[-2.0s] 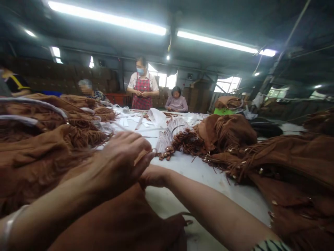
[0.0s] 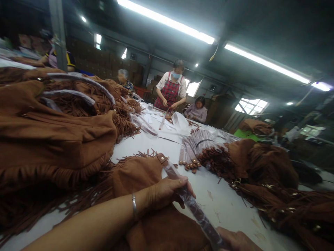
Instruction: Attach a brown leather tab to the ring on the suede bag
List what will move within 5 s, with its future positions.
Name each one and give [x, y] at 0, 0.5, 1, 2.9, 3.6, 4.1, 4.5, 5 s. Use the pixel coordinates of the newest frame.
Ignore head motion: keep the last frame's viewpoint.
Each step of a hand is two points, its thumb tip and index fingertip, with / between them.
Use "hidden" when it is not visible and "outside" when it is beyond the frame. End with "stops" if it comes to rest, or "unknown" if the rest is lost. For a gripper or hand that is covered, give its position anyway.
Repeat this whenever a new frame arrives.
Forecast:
brown fringed suede bag: [149, 216] [149, 216] [149, 216] [164, 248] [160, 249] [158, 250] outside outside
plastic-wrapped strap with brown leather tabs: [194, 207] [194, 211] [203, 231] [317, 216] [204, 216] [196, 214] [204, 226] [203, 224]
left hand: [188, 178]/[194, 194] [197, 190]/[199, 208] unknown

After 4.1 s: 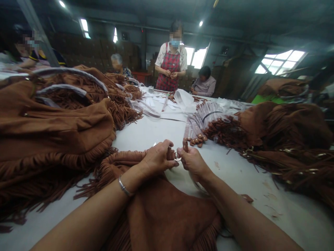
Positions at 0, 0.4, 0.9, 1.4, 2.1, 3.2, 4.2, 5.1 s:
brown fringed suede bag: [159, 209] [159, 215] [158, 215] [160, 217] [160, 218] [159, 217] [161, 219] [160, 222]
plastic-wrapped strap with brown leather tabs: [195, 180] [203, 189] [202, 188] [197, 197] [191, 193] [206, 196] [222, 193] [226, 193]
left hand: [176, 161]/[172, 147] [176, 166]/[178, 147] [174, 158]/[171, 153] [173, 166]/[173, 159] [172, 161]/[173, 156] [173, 157]/[172, 157] [184, 171]/[176, 164] [183, 172]/[176, 166]
right hand: [177, 146]/[179, 154] [174, 151]/[179, 158] [175, 145]/[177, 153] [175, 154]/[179, 163] [180, 148]/[180, 155] [181, 153]/[178, 161] [193, 168]/[197, 175] [189, 173]/[194, 178]

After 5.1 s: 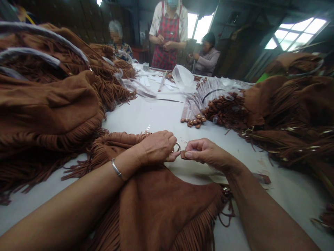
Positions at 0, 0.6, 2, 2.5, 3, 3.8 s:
brown fringed suede bag: [154, 199] [152, 200] [148, 198] [149, 198] [152, 199] [150, 205]
plastic-wrapped strap with brown leather tabs: [224, 171] [222, 170] [205, 167] [205, 167] [212, 176] [200, 172]
left hand: [178, 152]/[171, 146] [177, 154]/[173, 148] [169, 156]/[164, 150] [169, 158]/[164, 151] [168, 159]/[164, 152] [171, 167]/[168, 158]
right hand: [184, 153]/[190, 157] [184, 157]/[189, 160] [172, 155]/[180, 158] [172, 156]/[180, 158] [173, 151]/[179, 157] [169, 152]/[176, 161]

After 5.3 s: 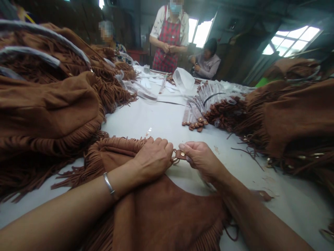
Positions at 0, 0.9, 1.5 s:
brown fringed suede bag: [151, 208] [162, 209] [172, 211]
plastic-wrapped strap with brown leather tabs: [211, 180] [224, 163] [227, 151]
right hand: [178, 144]/[185, 156] [215, 162]/[212, 156] [225, 133]/[225, 140]

